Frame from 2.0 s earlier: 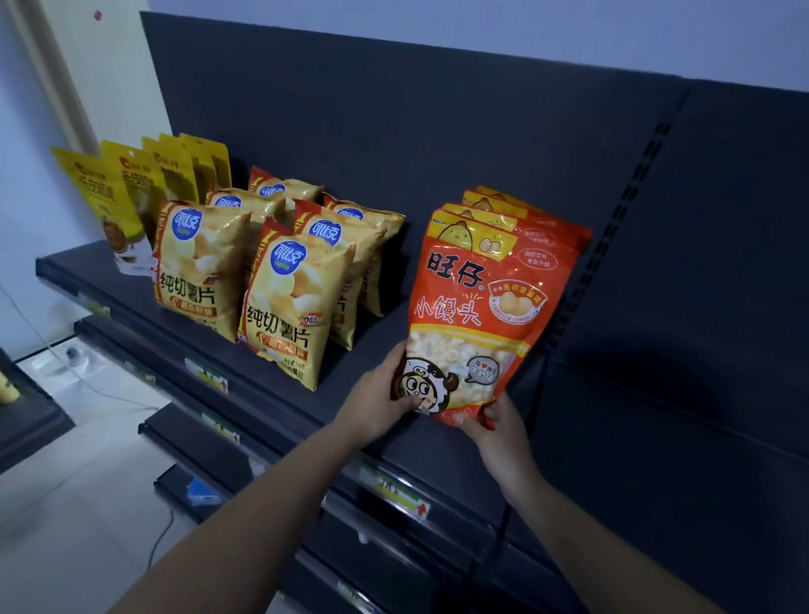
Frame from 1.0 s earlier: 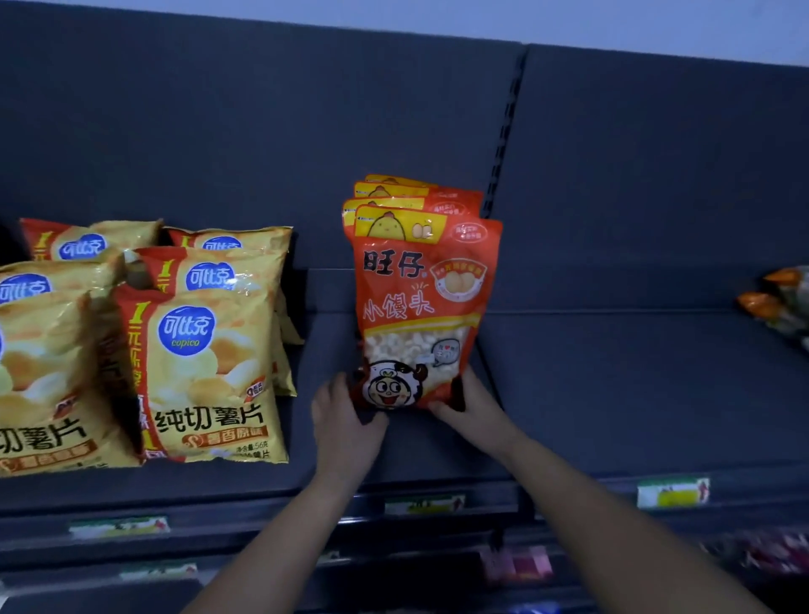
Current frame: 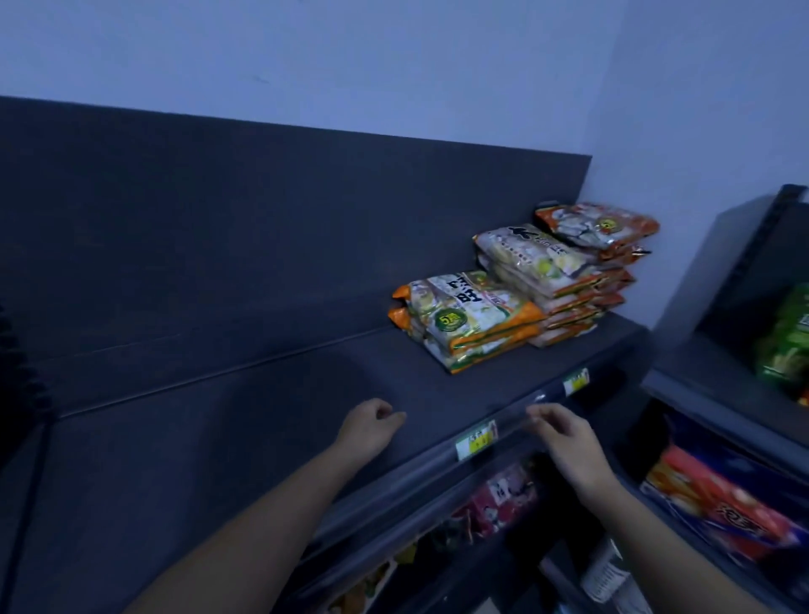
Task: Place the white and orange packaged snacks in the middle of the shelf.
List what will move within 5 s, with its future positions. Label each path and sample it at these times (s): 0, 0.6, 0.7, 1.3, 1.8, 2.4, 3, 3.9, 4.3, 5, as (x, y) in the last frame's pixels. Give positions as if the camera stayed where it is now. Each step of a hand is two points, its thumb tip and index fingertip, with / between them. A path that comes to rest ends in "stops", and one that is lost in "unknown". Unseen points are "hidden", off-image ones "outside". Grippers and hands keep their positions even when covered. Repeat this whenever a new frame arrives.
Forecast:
white and orange rice cracker bag: (465, 308) (465, 308) (467, 304) (466, 308) (380, 316) (198, 405) (166, 364) (156, 354) stops
white and orange rice cracker bag: (465, 347) (465, 347) (465, 347) (465, 347) (465, 347) (465, 347) (465, 347) (465, 347) (465, 347) (466, 325)
left hand: (405, 408)/(396, 408) (436, 322)/(433, 335) (447, 318)/(443, 329) (458, 315)/(445, 313) (360, 358)/(342, 341) (119, 502)/(55, 439) (80, 438)/(36, 416) (69, 424)/(24, 409) (213, 405)/(210, 402) (458, 344)/(443, 347)
right hand: (529, 422)/(524, 419) (511, 333)/(516, 333) (512, 327)/(519, 329) (518, 298)/(520, 316) (444, 327)/(452, 325) (264, 446)/(265, 417) (228, 399)/(243, 377) (239, 409)/(269, 369) (315, 419)/(333, 382) (514, 343)/(527, 340)

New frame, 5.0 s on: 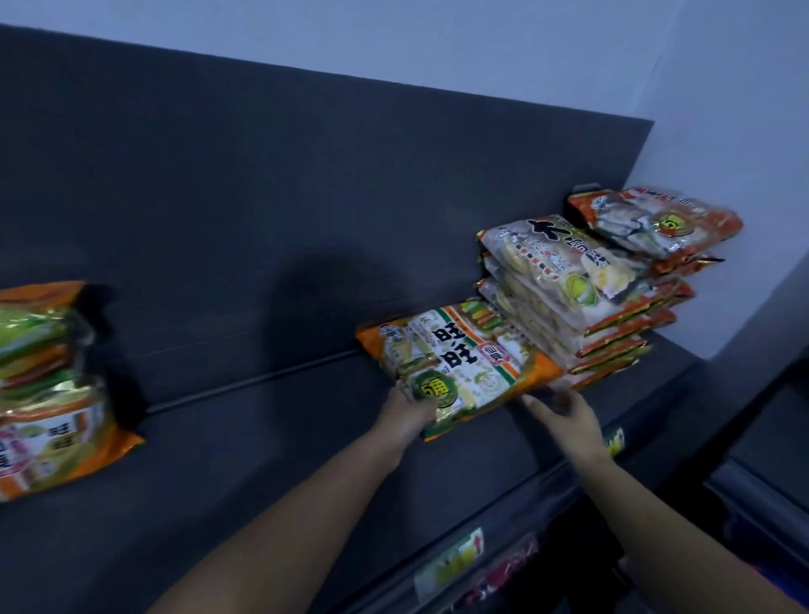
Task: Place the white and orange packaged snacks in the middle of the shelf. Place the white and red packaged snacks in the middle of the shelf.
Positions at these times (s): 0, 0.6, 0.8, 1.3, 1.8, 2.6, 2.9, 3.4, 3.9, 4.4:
white and orange rice cracker bag: (458, 361) (463, 351) (416, 362) (136, 451) outside outside stops
left hand: (439, 399)/(421, 395) (428, 376)/(420, 374) (379, 386)/(368, 376) (55, 531)/(32, 451) outside outside (162, 527)/(155, 456) (481, 392)/(457, 363) (581, 305)/(566, 316) (590, 290)/(552, 292)
right hand: (523, 398)/(542, 389) (521, 357)/(532, 363) (483, 365)/(481, 374) (279, 482)/(283, 452) (78, 532)/(105, 489) (98, 547)/(175, 453) (290, 507)/(306, 481) (576, 400)/(575, 398) (630, 333)/(632, 328) (621, 311)/(613, 314)

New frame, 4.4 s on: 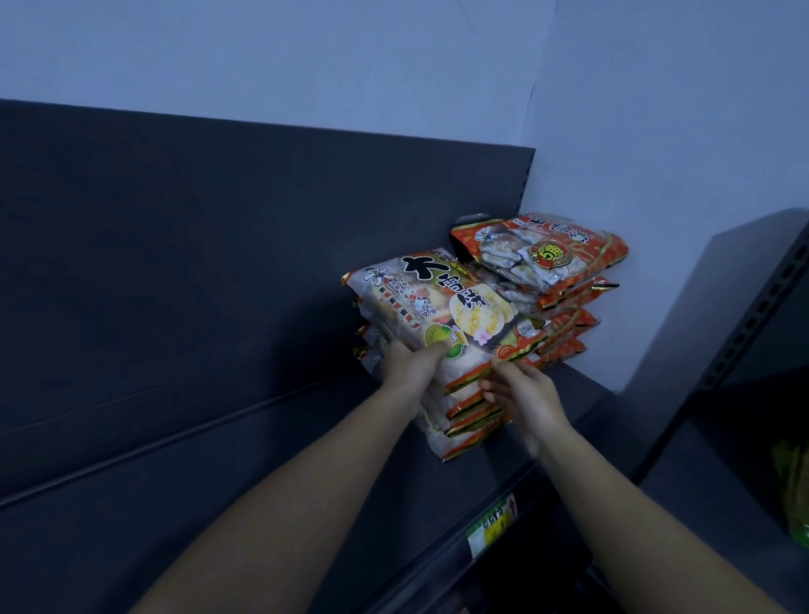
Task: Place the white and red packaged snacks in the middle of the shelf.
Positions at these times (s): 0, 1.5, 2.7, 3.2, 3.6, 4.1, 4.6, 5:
white and red snow cracker bag: (440, 310) (82, 475) (155, 383) (121, 388) (118, 390) (58, 405) stops
white and red snow cracker bag: (453, 395) (453, 395) (453, 395) (453, 395) (453, 395) (453, 395) (449, 339) (433, 335)
left hand: (454, 339)/(425, 339) outside (55, 488)/(28, 473) (48, 497)/outside (55, 497)/outside (290, 397)/(303, 369) (456, 358)/(434, 359) (438, 374)/(419, 361)
right hand: (491, 359)/(487, 361) (139, 577)/(162, 539) (208, 438)/(223, 413) (183, 442)/(202, 422) (185, 447)/(199, 424) (331, 375)/(315, 378) (513, 353)/(516, 352) (487, 355)/(508, 351)

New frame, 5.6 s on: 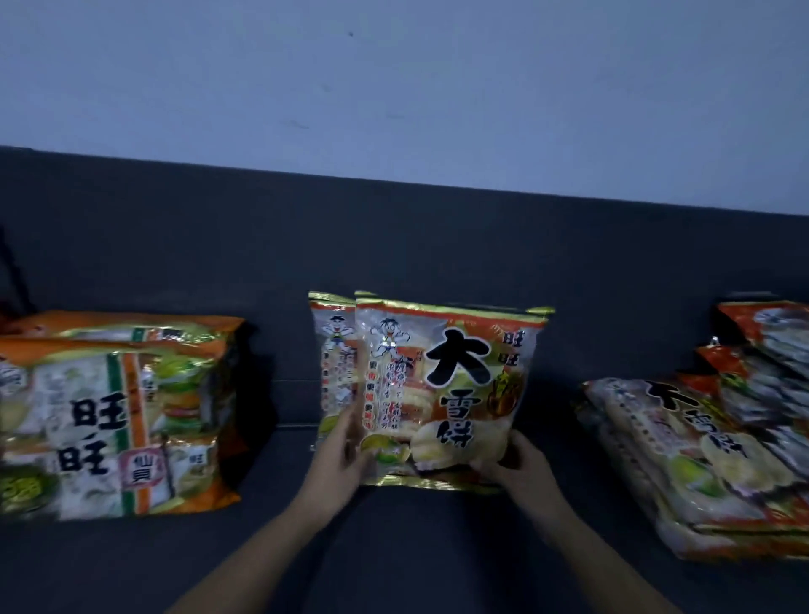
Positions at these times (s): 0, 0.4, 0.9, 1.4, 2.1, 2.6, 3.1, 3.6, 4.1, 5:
white and red snow cracker bag: (442, 392) (396, 395) (385, 403) (352, 403) (335, 412) stops
white and red snow cracker bag: (702, 449) (702, 449) (702, 449) (702, 449) (702, 449) (719, 448) (716, 444) (689, 452) (574, 456) (501, 381)
left hand: (375, 445)/(363, 392) (355, 451)/(309, 402) (343, 465)/(309, 416) (316, 482)/(264, 431) (437, 497)/(421, 470) (683, 499)/(659, 484) (694, 469)/(669, 444) (644, 475)/(628, 446) (525, 476)/(513, 430) (451, 407)/(424, 377)
right hand: (471, 467)/(480, 438) (418, 455)/(433, 420) (409, 462)/(424, 420) (371, 464)/(394, 424) (587, 491)/(587, 472) (795, 505)/(793, 500) (756, 472)/(764, 483) (712, 465)/(732, 469) (612, 492)/(617, 484) (521, 423)/(533, 397)

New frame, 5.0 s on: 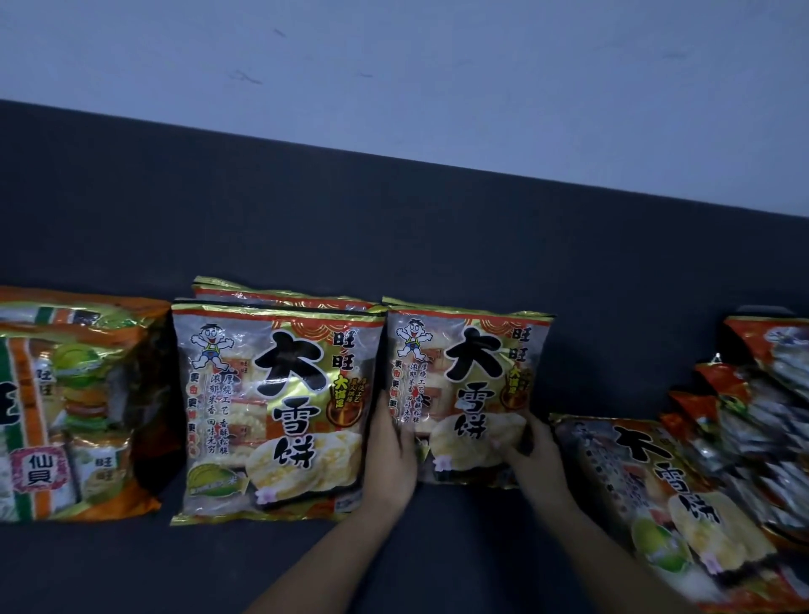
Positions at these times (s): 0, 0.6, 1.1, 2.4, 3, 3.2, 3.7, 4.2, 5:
white and red snow cracker bag: (465, 392) (457, 387) (460, 390) (452, 309) stops
white and red snow cracker bag: (670, 506) (670, 506) (670, 506) (679, 522) (636, 474) (548, 453) (463, 420) (452, 416) (449, 417)
left hand: (410, 417)/(384, 380) (419, 435)/(369, 419) (476, 455)/(407, 441) (652, 525)/(608, 490) (583, 499)/(556, 423) (495, 488)/(475, 414) (394, 479)/(386, 415) (330, 460)/(214, 415) (349, 470)/(285, 415)
right hand: (489, 439)/(506, 410) (482, 439)/(495, 411) (498, 459)/(502, 419) (679, 504)/(711, 509) (644, 520)/(662, 472) (565, 502)/(591, 443) (482, 471)/(513, 418) (475, 464)/(495, 426) (480, 467)/(521, 420)

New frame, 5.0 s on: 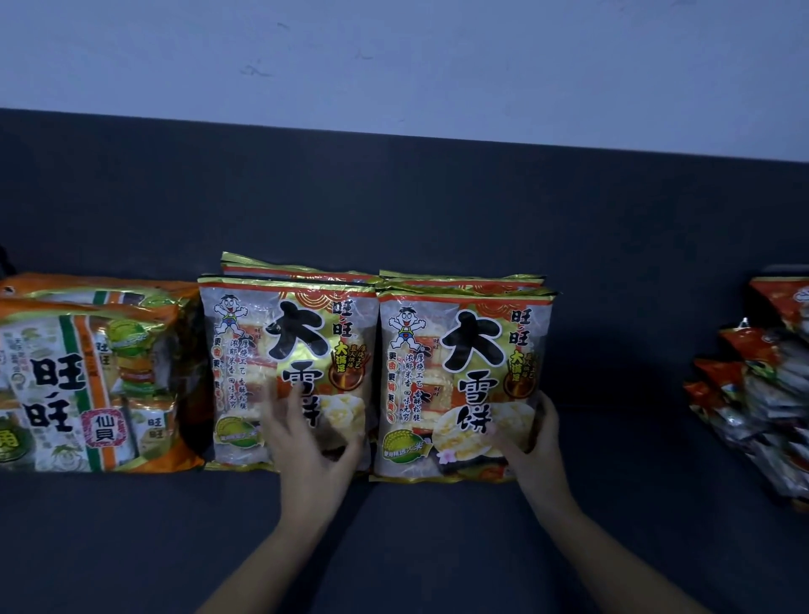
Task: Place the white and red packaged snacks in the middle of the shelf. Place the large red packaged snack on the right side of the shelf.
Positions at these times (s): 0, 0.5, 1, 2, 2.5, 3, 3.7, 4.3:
white and red snow cracker bag: (461, 386) (429, 342) stops
large red snow cracker bag: (784, 306) (784, 306) (784, 306) outside outside (715, 383) (640, 362) (625, 361)
left hand: (362, 428)/(304, 380) (504, 448)/(518, 403) (744, 426)/(695, 366) outside outside (675, 264)/(670, 272) (557, 276)/(551, 275) (549, 272)/(551, 262)
right hand: (488, 428)/(530, 386) (583, 414)/(615, 379) outside outside outside (736, 324)/(777, 329) (719, 290)/(707, 291) (675, 298)/(673, 288)

